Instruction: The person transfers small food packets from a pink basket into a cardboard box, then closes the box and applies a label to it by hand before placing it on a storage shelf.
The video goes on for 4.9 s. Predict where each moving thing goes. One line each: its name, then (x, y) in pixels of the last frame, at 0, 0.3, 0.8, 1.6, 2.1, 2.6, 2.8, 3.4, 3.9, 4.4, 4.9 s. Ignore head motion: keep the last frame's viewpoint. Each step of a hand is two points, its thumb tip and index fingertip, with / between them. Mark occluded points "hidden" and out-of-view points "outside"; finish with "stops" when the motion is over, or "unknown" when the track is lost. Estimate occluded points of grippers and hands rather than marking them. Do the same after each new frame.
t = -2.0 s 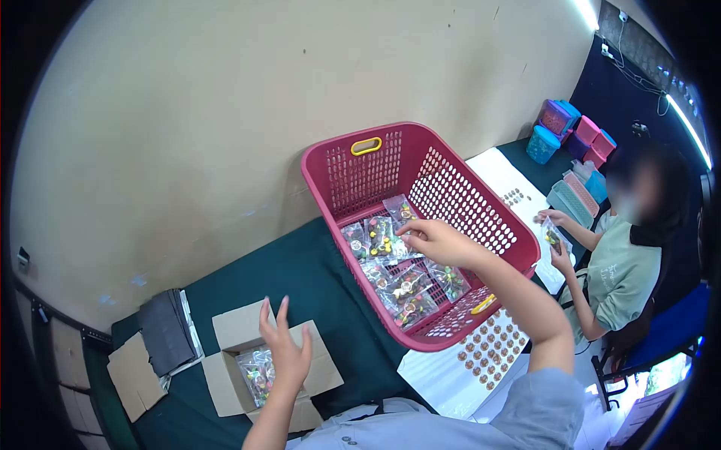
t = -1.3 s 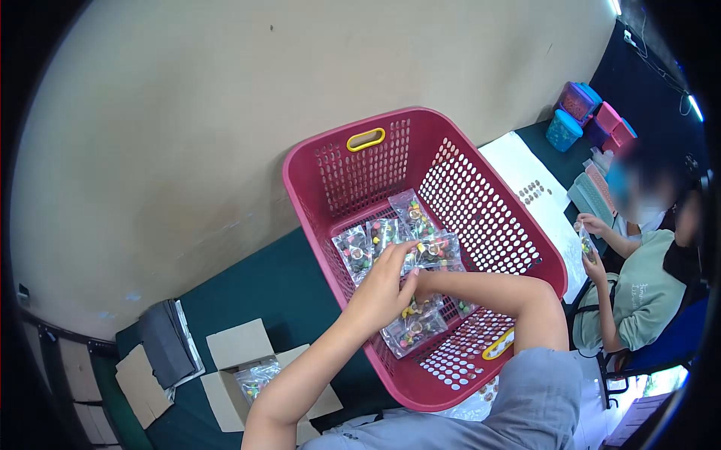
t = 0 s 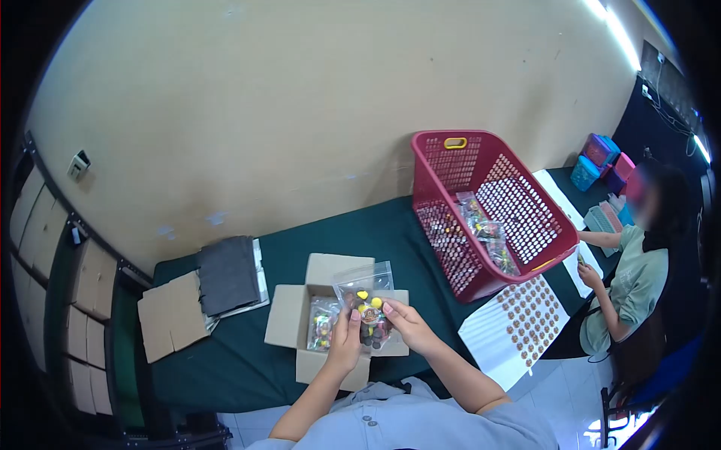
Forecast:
clear candy packet with yellow sweets: (367, 304) (328, 329) (260, 335) (311, 325) (318, 329) (326, 333) (328, 337) (328, 327) (316, 329) (318, 331) (318, 352)
left hand: (357, 313)/(359, 298) (311, 332)/(318, 321) (253, 338)/(259, 335) (298, 330)/(299, 323) (321, 345)/(309, 323) (326, 347)/(316, 326) (330, 353)/(316, 330) (296, 332)/(300, 316) (313, 346)/(311, 334) (294, 334)/(297, 320) (301, 339)/(304, 334)
right hand: (382, 309)/(371, 298) (345, 327)/(332, 325) (361, 326)/(366, 300) (310, 327)/(305, 324) (319, 323)/(314, 325) (325, 321)/(323, 313) (329, 324)/(328, 325) (334, 320)/(325, 310) (309, 328)/(317, 314) (330, 326)/(328, 336) (316, 328)/(317, 322)

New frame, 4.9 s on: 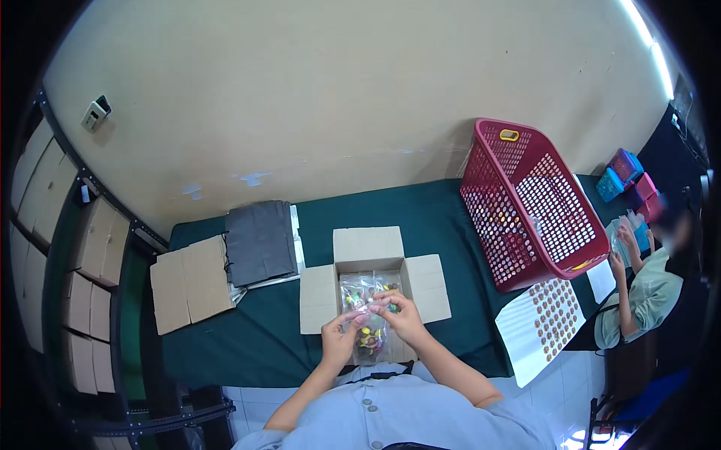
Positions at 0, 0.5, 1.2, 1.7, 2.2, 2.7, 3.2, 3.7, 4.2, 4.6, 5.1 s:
clear candy packet with yellow sweets: (372, 333) (374, 315) (377, 305) (373, 298) (369, 294) (362, 289) stops
clear candy packet with green and pink sweets: hidden hidden hidden hidden hidden hidden hidden (538, 235) (537, 229) (536, 225) (535, 219)
left hand: (362, 319)/(362, 314) (370, 321)/(368, 307) (369, 329)/(360, 300) (360, 300)/(361, 288) (377, 334)/(375, 320) (424, 306)/(430, 287) (532, 257)/(539, 244) (538, 205)/(540, 201) (538, 209)/(543, 198) (538, 207)/(544, 200) (532, 206)/(539, 196)
right hand: (377, 307)/(378, 300) (394, 294)/(382, 289) (400, 286)/(399, 290) (384, 297)/(383, 281) (384, 304)/(384, 286) (492, 287)/(508, 264) (579, 233)/(587, 215) (524, 224)/(521, 216) (494, 246)/(489, 242) (491, 242)/(485, 242) (523, 203)/(515, 209)

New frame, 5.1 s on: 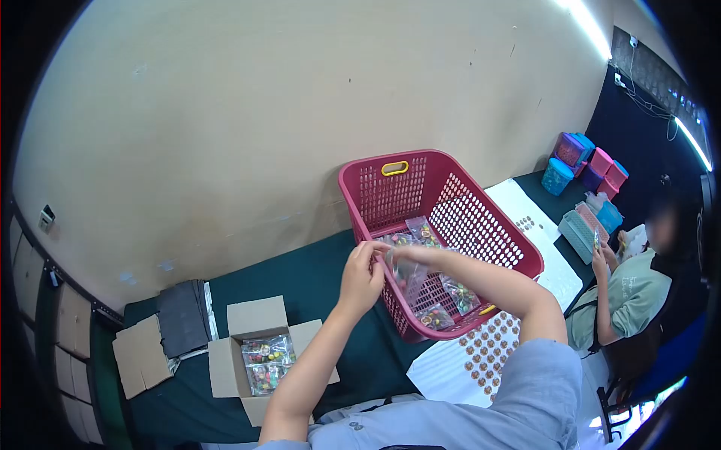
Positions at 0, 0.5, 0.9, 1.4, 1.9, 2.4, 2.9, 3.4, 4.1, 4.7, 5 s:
clear candy packet with green and pink sweets: (406, 270) (362, 323) (257, 361) (249, 380) (242, 389) (278, 408) (269, 407) (233, 396) (236, 414) (230, 405) (232, 403)
left hand: (377, 264)/(385, 249) (347, 327)/(359, 315) (265, 372)/(268, 365) (248, 390)/(246, 374) (246, 398)/(244, 379) (269, 403)/(279, 390) (256, 398)/(269, 387) (225, 398)/(232, 383) (234, 404)/(236, 391) (212, 387)/(223, 384) (221, 392)/(220, 382)
right hand: (389, 254)/(384, 262) (394, 270)/(356, 266) (275, 384)/(275, 346) (260, 375)/(257, 373) (251, 388)/(249, 385) (284, 410)/(283, 401) (278, 407)/(277, 398) (236, 400)/(241, 387) (233, 394)/(234, 390) stops

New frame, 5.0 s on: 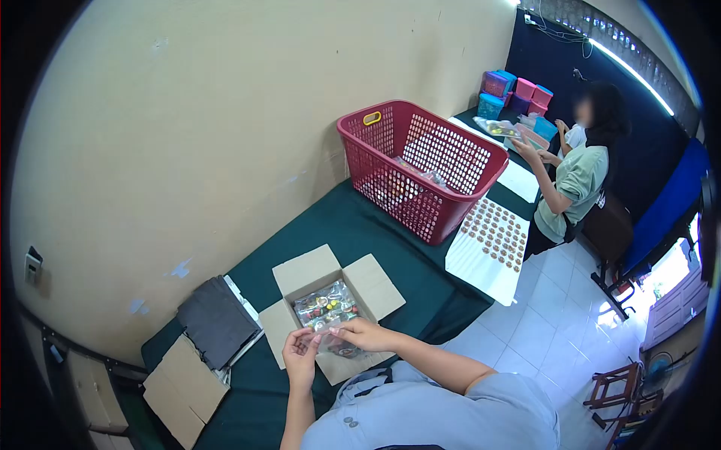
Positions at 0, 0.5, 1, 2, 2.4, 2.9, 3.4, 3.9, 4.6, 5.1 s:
clear candy packet with green and pink sweets: (337, 340) (339, 339) (335, 341) (339, 339) (338, 344) (322, 322) (341, 340) (338, 343) (325, 333) (334, 348)
left hand: (318, 339)/(310, 331) (305, 334)/(305, 326) (335, 338)/(322, 325) (327, 335)/(319, 326) (304, 336)/(314, 327) (330, 339)/(322, 327) (348, 351)/(333, 333) (308, 337)/(313, 333) (344, 344)/(321, 323) (315, 342)/(323, 335)
right hand: (333, 332)/(326, 336) (337, 324)/(327, 329) (330, 329)/(331, 308) (327, 323)/(326, 317) (334, 315)/(324, 320) (328, 333)/(320, 323) (337, 323)/(332, 324) (333, 326)/(326, 336) (329, 333)/(322, 303) (333, 326)/(325, 326)

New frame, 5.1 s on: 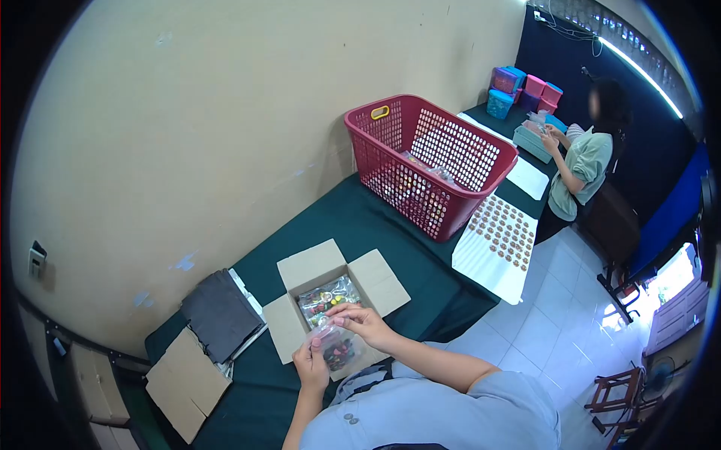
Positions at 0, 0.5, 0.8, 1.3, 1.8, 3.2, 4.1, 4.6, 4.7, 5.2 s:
clear candy packet with green and pink sweets: (336, 344) (332, 322) (323, 325) (335, 346) (330, 346) (327, 347) (333, 332) (325, 333) (332, 331) (338, 340)
left hand: (316, 338)/(325, 331) (308, 332)/(303, 317) (329, 336)/(316, 318) (306, 336)/(320, 327) (304, 336)/(319, 330) (304, 336)/(318, 333) (333, 339)/(329, 330) (336, 339)/(319, 324) (350, 345)/(331, 326) (323, 339)/(325, 332)
right hand: (336, 323)/(328, 322) (344, 310)/(332, 307) (328, 333)/(320, 313) (331, 321)/(322, 323) (334, 321)/(320, 323) (330, 334)/(322, 332) (340, 306)/(328, 302) (324, 326)/(318, 316) (328, 314)/(325, 308) (345, 318)/(336, 327)

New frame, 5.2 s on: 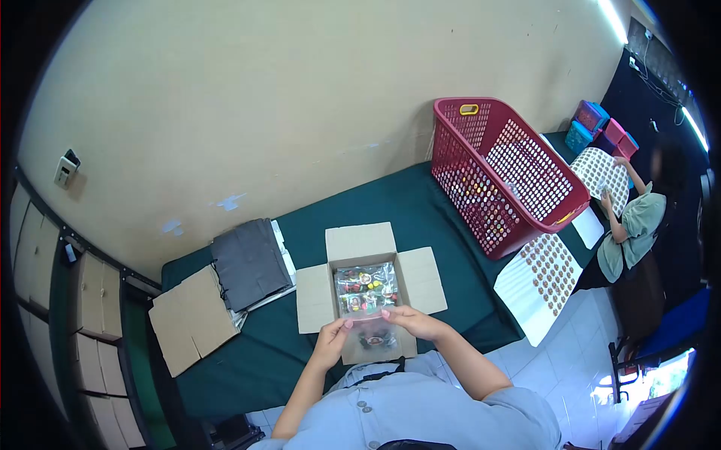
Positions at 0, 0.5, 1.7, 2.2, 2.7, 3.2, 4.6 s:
clear candy packet with green and pink sweets: (373, 335) (364, 283) (365, 290) (371, 291) (376, 289) stops
clear candy packet with green, yellow and brown sweets: hidden hidden hidden hidden (535, 186) hidden (432, 209)
left hand: (353, 325)/(356, 317) (355, 307)/(348, 295) (368, 318)/(348, 298) (374, 304)/(380, 291) (399, 285)/(392, 280) (542, 169)/(543, 157) (430, 236)/(424, 226)
right hand: (384, 312)/(370, 316) (378, 291)/(381, 272) (362, 294)/(362, 287) (436, 271)/(426, 273) (542, 166)/(534, 163) (503, 197)/(500, 195) (507, 249)/(508, 242)

